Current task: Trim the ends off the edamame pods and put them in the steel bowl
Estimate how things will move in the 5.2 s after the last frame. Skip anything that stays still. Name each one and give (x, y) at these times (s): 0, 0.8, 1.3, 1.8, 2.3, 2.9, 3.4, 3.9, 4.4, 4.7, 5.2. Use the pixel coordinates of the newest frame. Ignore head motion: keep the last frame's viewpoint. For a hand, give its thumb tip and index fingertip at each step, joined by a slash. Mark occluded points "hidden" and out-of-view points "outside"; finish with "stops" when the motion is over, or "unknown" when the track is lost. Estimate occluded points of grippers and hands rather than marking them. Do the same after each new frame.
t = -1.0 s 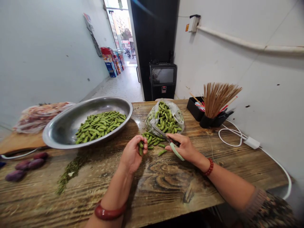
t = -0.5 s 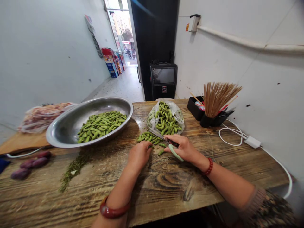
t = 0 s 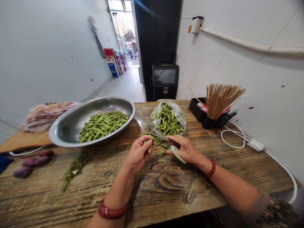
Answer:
left hand: (154, 140)/(153, 140) (157, 143)/(155, 141) (159, 144)/(158, 144) (158, 144)/(158, 144) (154, 141)/(151, 139) (158, 143)/(155, 143) (143, 136)/(143, 138) (149, 144)/(150, 143) (151, 139)/(150, 140) (153, 141)/(151, 141) (157, 144)/(158, 141)
right hand: (167, 153)/(165, 139) (166, 157)/(164, 139) (166, 159)/(163, 141) (165, 158)/(162, 143) (166, 156)/(163, 139) (165, 159)/(162, 141) (167, 150)/(166, 137) (166, 153)/(165, 140) (167, 151)/(166, 138) (167, 154)/(165, 137) (166, 158)/(164, 141)

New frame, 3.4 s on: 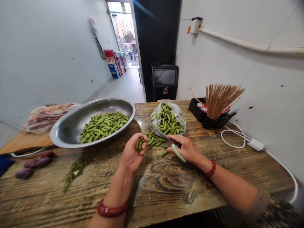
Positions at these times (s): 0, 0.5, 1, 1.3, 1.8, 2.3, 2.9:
green edamame pod: hidden hidden hidden hidden hidden (155, 152) (148, 143)
left hand: (143, 136)/(143, 138) (150, 144)/(150, 143) (151, 140)/(150, 140) (153, 141)/(152, 141) (157, 144)/(158, 141) (154, 149)/(156, 148) (154, 145)/(152, 144)
right hand: (167, 150)/(167, 138) (167, 153)/(165, 140) (167, 151)/(166, 138) (167, 154)/(166, 137) (166, 158)/(164, 141) (168, 152)/(166, 137) (168, 150)/(166, 136)

